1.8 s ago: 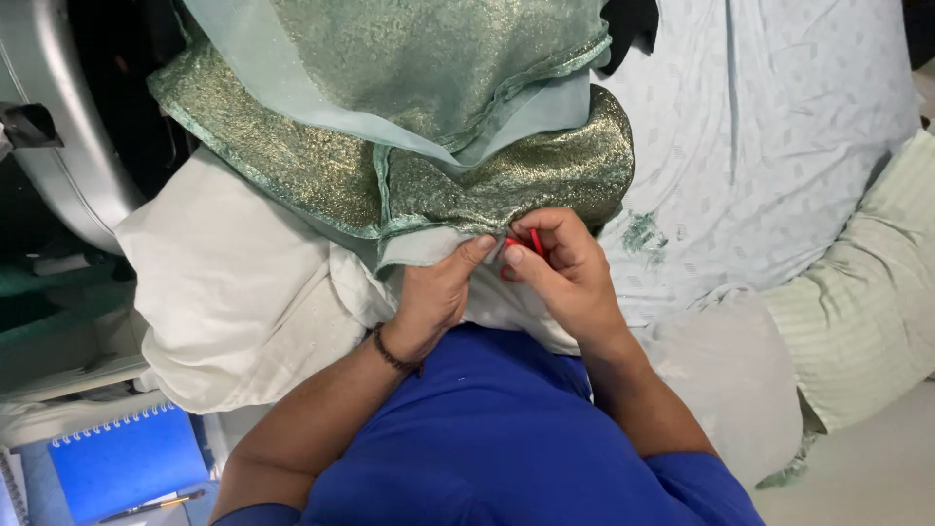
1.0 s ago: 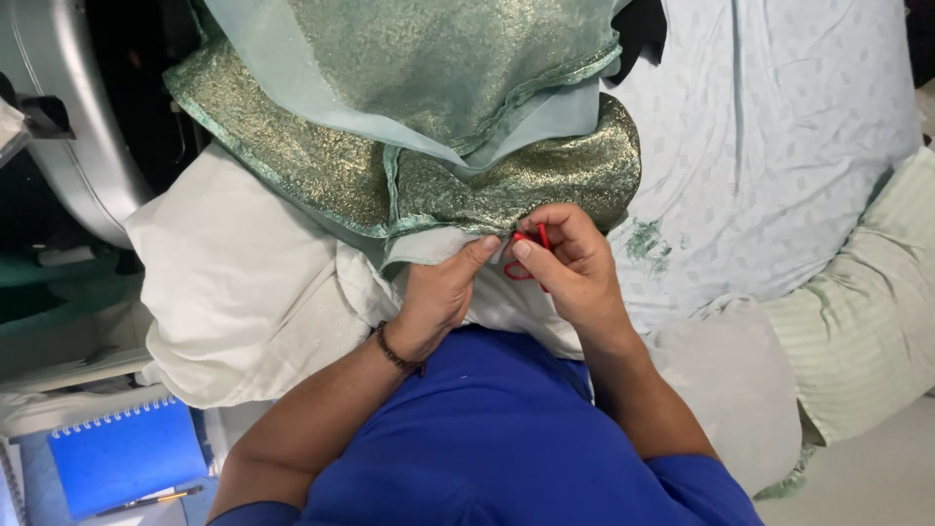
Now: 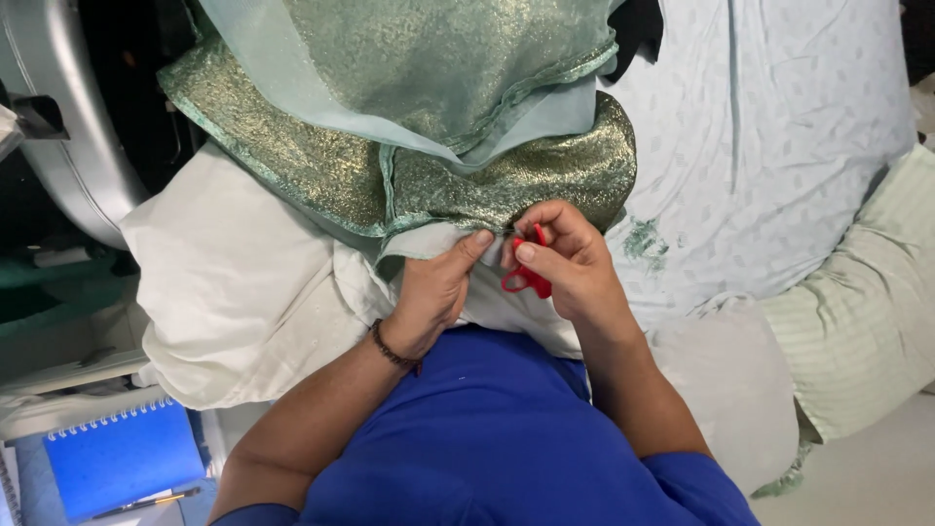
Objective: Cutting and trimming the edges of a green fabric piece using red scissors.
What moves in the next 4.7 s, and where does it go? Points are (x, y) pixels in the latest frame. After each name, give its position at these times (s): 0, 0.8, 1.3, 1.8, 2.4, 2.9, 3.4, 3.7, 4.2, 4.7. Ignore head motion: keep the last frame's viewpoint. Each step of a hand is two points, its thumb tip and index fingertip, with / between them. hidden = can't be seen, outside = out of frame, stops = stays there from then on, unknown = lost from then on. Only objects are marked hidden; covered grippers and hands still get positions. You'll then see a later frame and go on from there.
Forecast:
red-handled scissors: (529, 253) (548, 256) (555, 242) (562, 262) stops
left hand: (488, 233)/(476, 200) (493, 233)/(484, 205) (500, 238)/(495, 218) (494, 231)/(496, 218) (498, 233)/(500, 218) (501, 232)/(505, 215) (500, 237)/(503, 221) (503, 238)/(505, 221) stops
right hand: (517, 251)/(521, 230) (509, 248)/(523, 226) (534, 227)/(539, 206) (530, 257)/(535, 238) (527, 246)/(534, 234) stops

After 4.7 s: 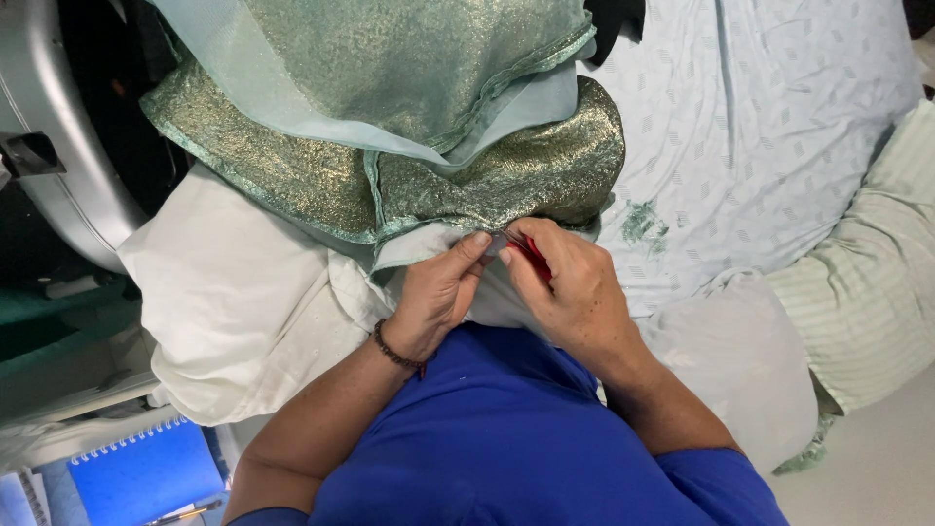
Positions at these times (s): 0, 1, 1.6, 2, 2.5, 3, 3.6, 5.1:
red-handled scissors: (533, 256) (531, 256) (516, 253) (553, 251) (533, 244) (533, 239) (541, 237) (617, 219)
left hand: (491, 231)/(491, 213) (492, 234)/(481, 200) (492, 236)/(481, 202) (490, 238)/(480, 210) (493, 245)/(486, 215) (477, 217)/(487, 232) (472, 210)/(479, 194) (464, 197)/(457, 185)
right hand: (506, 245)/(510, 232) (504, 251)/(508, 238) (525, 237)/(507, 248) (521, 249)/(521, 236) (506, 224)/(507, 216) (494, 227)/(504, 221) (505, 226)/(509, 222) (567, 216)/(570, 208)

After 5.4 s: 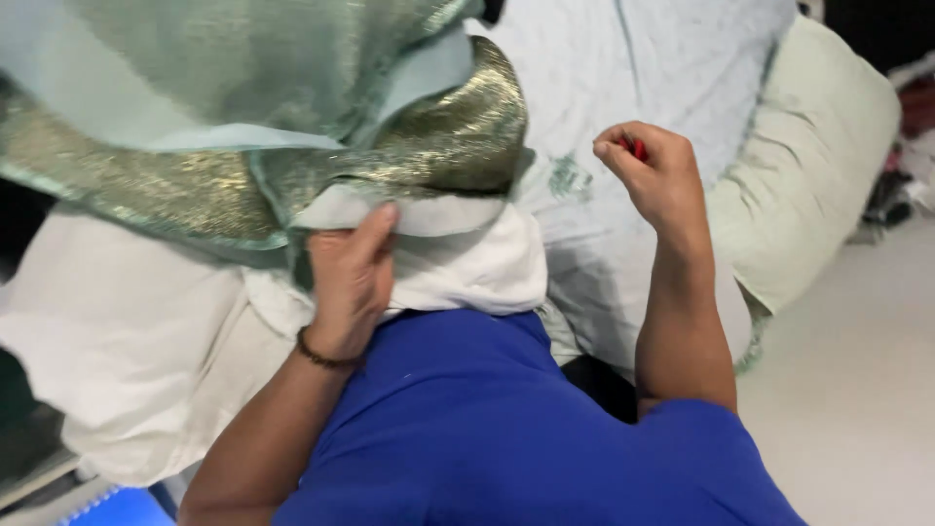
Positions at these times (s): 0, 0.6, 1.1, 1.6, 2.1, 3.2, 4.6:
red-handled scissors: (633, 148) (508, 212) (427, 177) (433, 181) (447, 196) (416, 186) (414, 188)
shimmery green-gold fabric: (292, 117) (286, 132) (272, 139) (273, 131) (274, 117) (285, 107) (270, 116)
left hand: (395, 204)/(370, 178) (390, 214)/(381, 202) (373, 224)/(371, 241) (342, 208)/(348, 196) (347, 182)/(360, 181) (406, 190)/(392, 171) (398, 192)/(392, 175)
right hand: (602, 151)/(600, 147) (468, 218)/(462, 180) (395, 200)/(394, 194) (398, 192)/(390, 172) (431, 211)/(422, 154) (418, 188)/(409, 158) (422, 189)/(406, 161)

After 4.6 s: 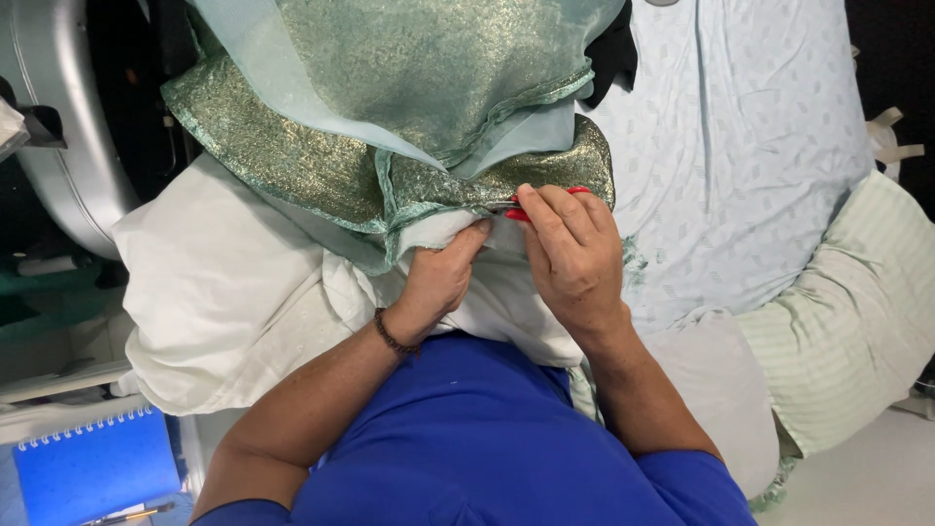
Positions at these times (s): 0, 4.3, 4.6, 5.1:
red-handled scissors: (519, 209) (495, 217) (495, 216) (505, 220)
left hand: (494, 213)/(493, 197) (466, 235)/(472, 225) (460, 226)/(472, 211) (479, 230)/(495, 214)
right hand: (522, 212)/(520, 185) (502, 220)/(492, 196) (500, 218)/(492, 195) (507, 223)/(500, 193)

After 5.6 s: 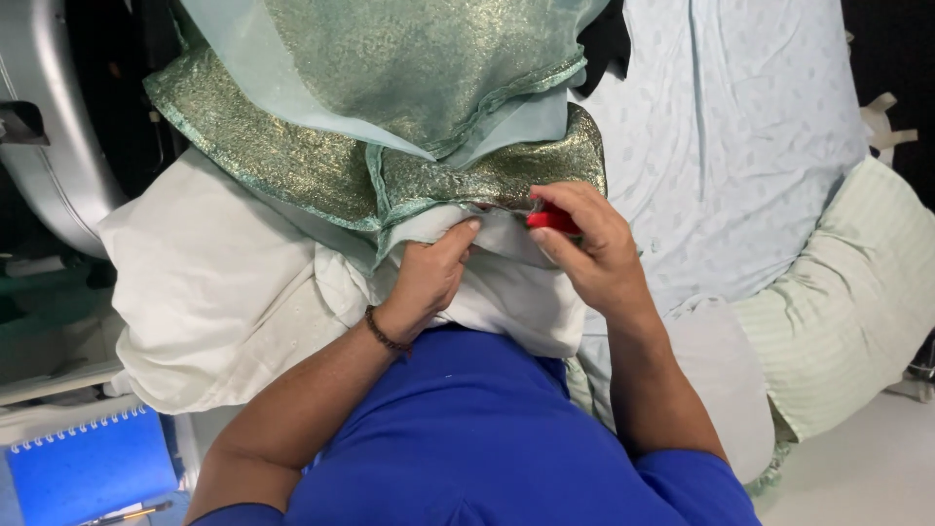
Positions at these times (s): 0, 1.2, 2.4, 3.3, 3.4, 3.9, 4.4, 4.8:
red-handled scissors: (539, 218) (513, 234) (524, 223) (537, 234) (524, 231) (516, 218) stops
left hand: (477, 221)/(472, 221) (473, 222)/(467, 211) (475, 222)/(459, 194) (467, 221)/(489, 207) stops
right hand: (534, 229)/(537, 188) (481, 226)/(491, 201) (528, 228)/(525, 191) (509, 241)/(526, 194) (509, 240)/(522, 183) (509, 223)/(516, 186) stops

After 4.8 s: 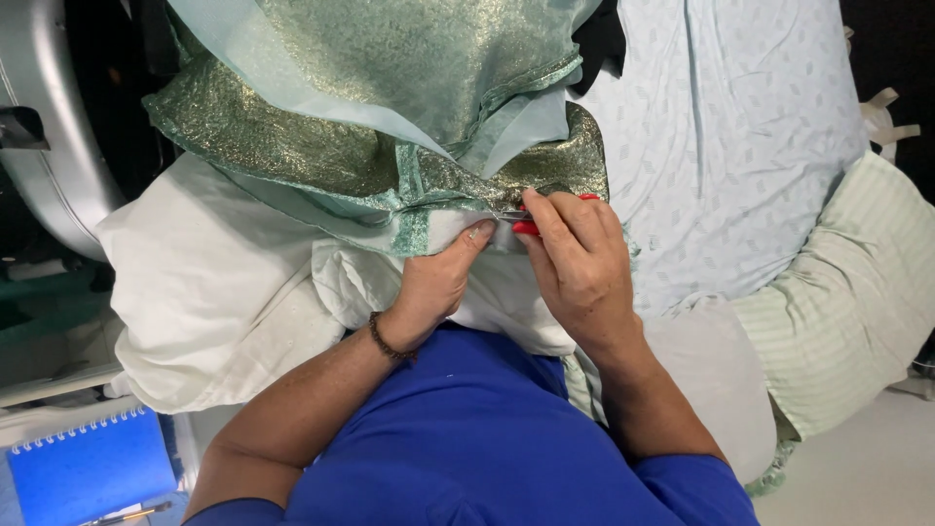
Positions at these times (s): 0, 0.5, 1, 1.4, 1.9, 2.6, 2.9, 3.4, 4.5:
red-handled scissors: (526, 222) (514, 219) (520, 220) (514, 221) (519, 221) (509, 221) (507, 219) (510, 223) (542, 227)
left hand: (469, 231)/(494, 205) (468, 229)/(499, 203) (475, 237)/(499, 211) (482, 231)/(504, 205) (485, 234)/(502, 208) (485, 233)/(496, 209) (486, 227)/(498, 201) (495, 227)/(501, 204) (485, 219)/(488, 216)
right hand: (519, 224)/(528, 192) (509, 224)/(516, 191) (515, 224)/(524, 192) (512, 226)/(517, 192) (515, 225)/(522, 192) (503, 226)/(510, 192) (504, 224)/(508, 194) (504, 227)/(512, 193) (533, 234)/(544, 197)

